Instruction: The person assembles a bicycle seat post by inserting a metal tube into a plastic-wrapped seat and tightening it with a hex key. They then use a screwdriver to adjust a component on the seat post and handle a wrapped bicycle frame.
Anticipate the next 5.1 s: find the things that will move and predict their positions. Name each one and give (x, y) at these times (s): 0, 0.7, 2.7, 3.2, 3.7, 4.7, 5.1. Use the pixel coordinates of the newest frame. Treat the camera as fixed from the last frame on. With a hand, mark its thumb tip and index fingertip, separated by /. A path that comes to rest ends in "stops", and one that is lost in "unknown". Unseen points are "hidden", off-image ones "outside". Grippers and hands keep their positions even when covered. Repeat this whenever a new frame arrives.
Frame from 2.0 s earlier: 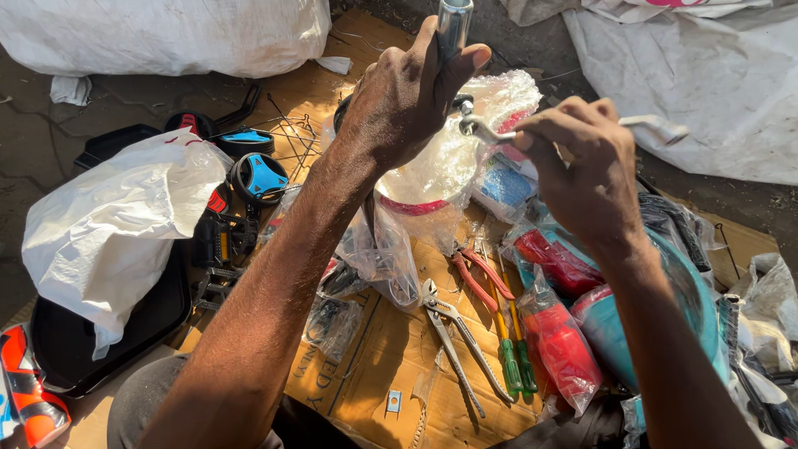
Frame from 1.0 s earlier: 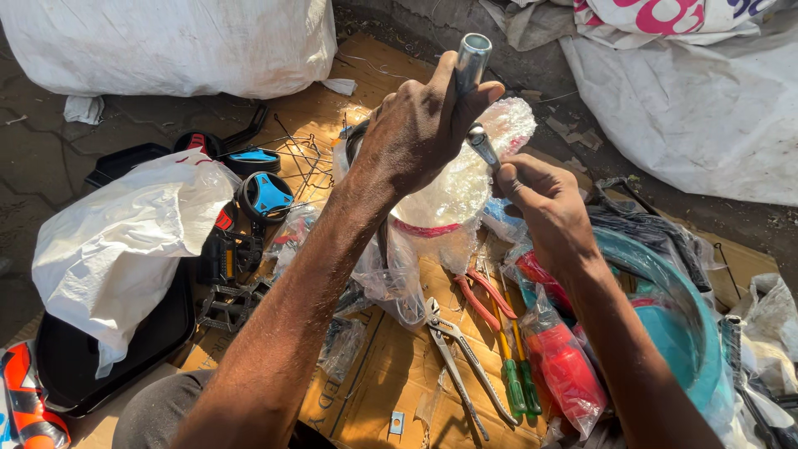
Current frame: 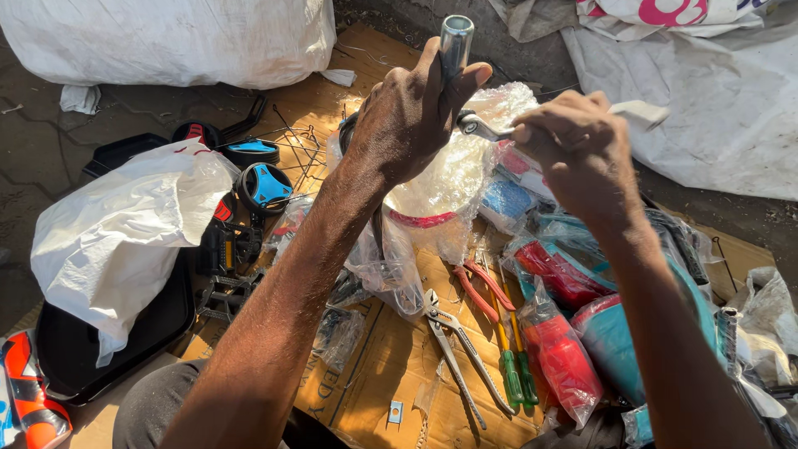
silver offset ring wrench: (549, 125) (503, 156) (514, 117) (512, 122) (537, 141) (495, 154) (571, 89)
left hand: (486, 80)/(462, 65) (479, 81)/(448, 72) unknown
right hand: (507, 139)/(503, 135) (500, 155)/(491, 153) (546, 122)/(548, 113) (540, 134)/(529, 124) (512, 142)/(510, 139) (503, 154)/(493, 151) (528, 113)/(527, 114)

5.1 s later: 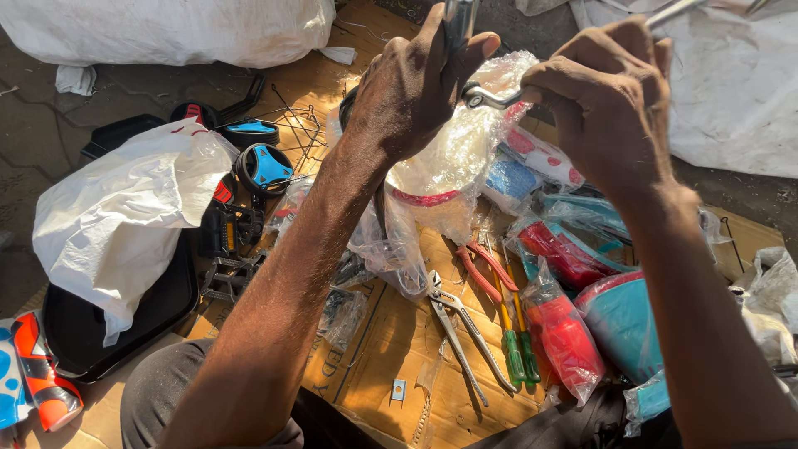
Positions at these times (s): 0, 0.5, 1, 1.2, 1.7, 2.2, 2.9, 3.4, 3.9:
silver offset ring wrench: (580, 62) (573, 64) (506, 144) (588, 74) (528, 137) (500, 134) (543, 133) (517, 144) (509, 126)
left hand: (488, 51)/(463, 25) (490, 61)/(462, 45) (487, 55)/(459, 33) (493, 57)/(467, 34) (485, 59)/(464, 38) (488, 56)/(463, 32) (492, 57)/(468, 37) (491, 56)/(463, 33) (489, 50)/(466, 28)
right hand: (535, 89)/(534, 90) (540, 107)/(523, 96) (498, 137)/(493, 134) (547, 123)/(537, 113) (518, 135)/(512, 134) (502, 135)/(492, 133) (520, 134)/(514, 129) (511, 137)/(503, 135) (510, 120)/(501, 119)

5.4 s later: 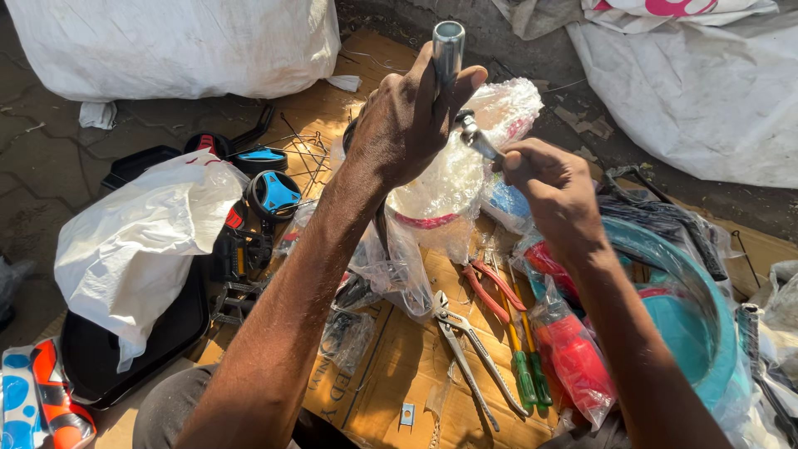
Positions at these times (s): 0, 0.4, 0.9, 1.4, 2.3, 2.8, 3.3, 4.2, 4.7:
silver offset ring wrench: (503, 161) (559, 109) (577, 84) (592, 87) (579, 74) (502, 156) (554, 106) (509, 153) (508, 143)
left hand: (474, 80)/(449, 56) (482, 80)/(456, 65) (482, 84)/(456, 66) (473, 83)/(448, 67) (468, 81)/(442, 60) (472, 83)/(440, 60) (466, 84)/(449, 61) (478, 149)/(428, 51) (470, 137)/(441, 88)
right hand: (501, 160)/(495, 160) (513, 121)/(511, 117) (538, 112)/(529, 109) (533, 125)/(525, 125) (524, 112)/(515, 111) (503, 149)/(499, 154) (502, 118)/(505, 121) (509, 163)/(503, 162) (502, 133)/(499, 136)

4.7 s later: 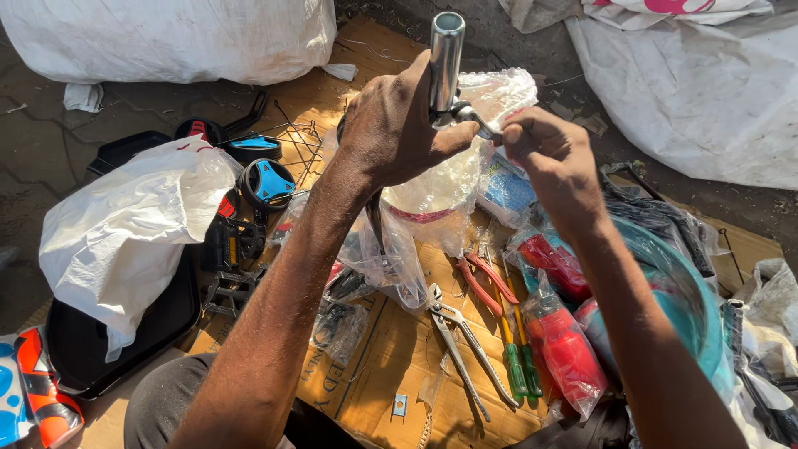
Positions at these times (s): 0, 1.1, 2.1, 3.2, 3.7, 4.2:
silver offset ring wrench: (505, 138) (516, 113) (488, 127) (496, 122) (581, 108) (501, 141)
left hand: (468, 132)/(439, 81) (477, 125)/(442, 92) (467, 114)/(432, 80) (475, 125)/(446, 81) (474, 135)/(441, 91) (470, 129)/(446, 98)
right hand: (499, 129)/(496, 132) (521, 117)/(530, 101) (488, 115)/(494, 130) (520, 118)/(525, 114) (503, 134)/(519, 130) (495, 133)/(495, 145)

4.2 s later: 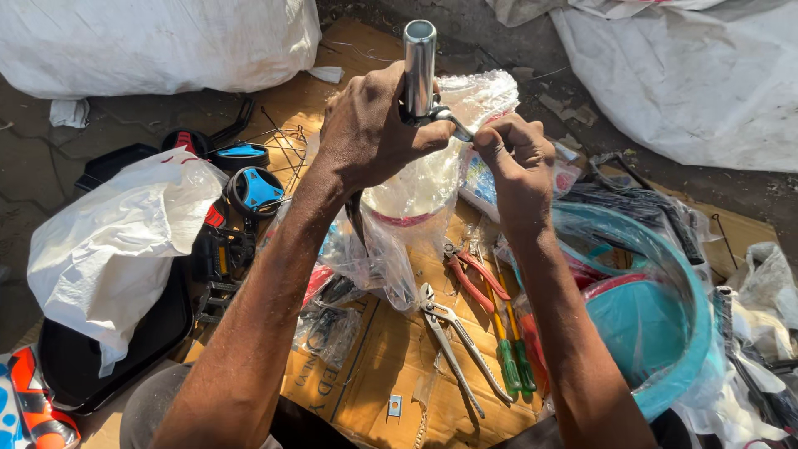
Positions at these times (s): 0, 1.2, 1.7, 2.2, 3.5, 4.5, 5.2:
plastic-wrapped bicycle seat with metal post and backrest: (421, 172) (424, 173) (429, 170) (414, 180) (413, 176) (375, 208) (407, 239)
silver offset ring wrench: (480, 141) (571, 77) (483, 133) (466, 121) (485, 143) (461, 347) (461, 347)
left hand: (447, 131)/(422, 100) (448, 142)/(417, 103) (449, 127)/(417, 96) (446, 133)/(415, 100) (449, 137)/(406, 101) (309, 229)/(324, 212) (416, 217)/(346, 186)
right hand: (474, 133)/(475, 146) (488, 145)/(501, 125) (480, 127)/(482, 145) (488, 112)/(504, 98) (475, 131)/(479, 144) (572, 153)/(565, 151) (478, 44)/(490, 1)

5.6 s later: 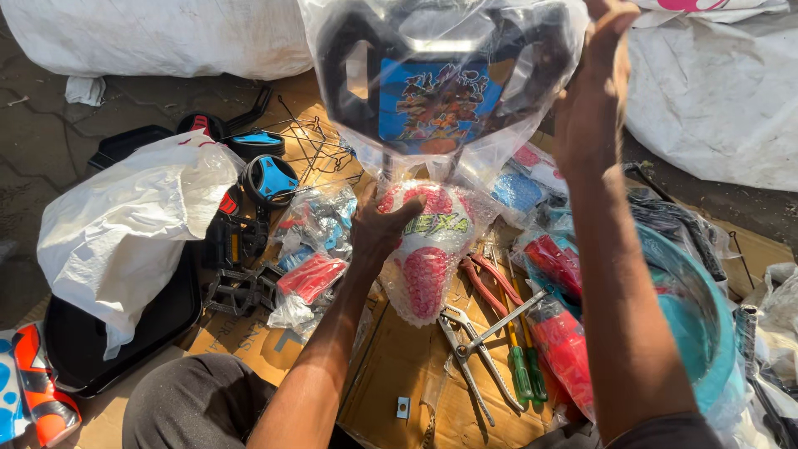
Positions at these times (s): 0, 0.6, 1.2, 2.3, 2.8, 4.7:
plastic-wrapped bicycle seat with metal post and backrest: (428, 224) (428, 228) (432, 229) (483, 165) (467, 158) hidden
silver offset ring wrench: (504, 322) (504, 322) (504, 322) (504, 322) (476, 347) hidden
left hand: (424, 209)/(383, 192) (427, 206)/(384, 197) (419, 206)/(378, 203) (491, 139)/(440, 75) (485, 106)/(457, 77) unknown
right hand: (612, 47)/(577, 8) (494, 159)/(463, 162) (493, 158)/(468, 189) (419, 264)/(400, 281) (483, 344)/(479, 340) (560, 136)/(589, 135)

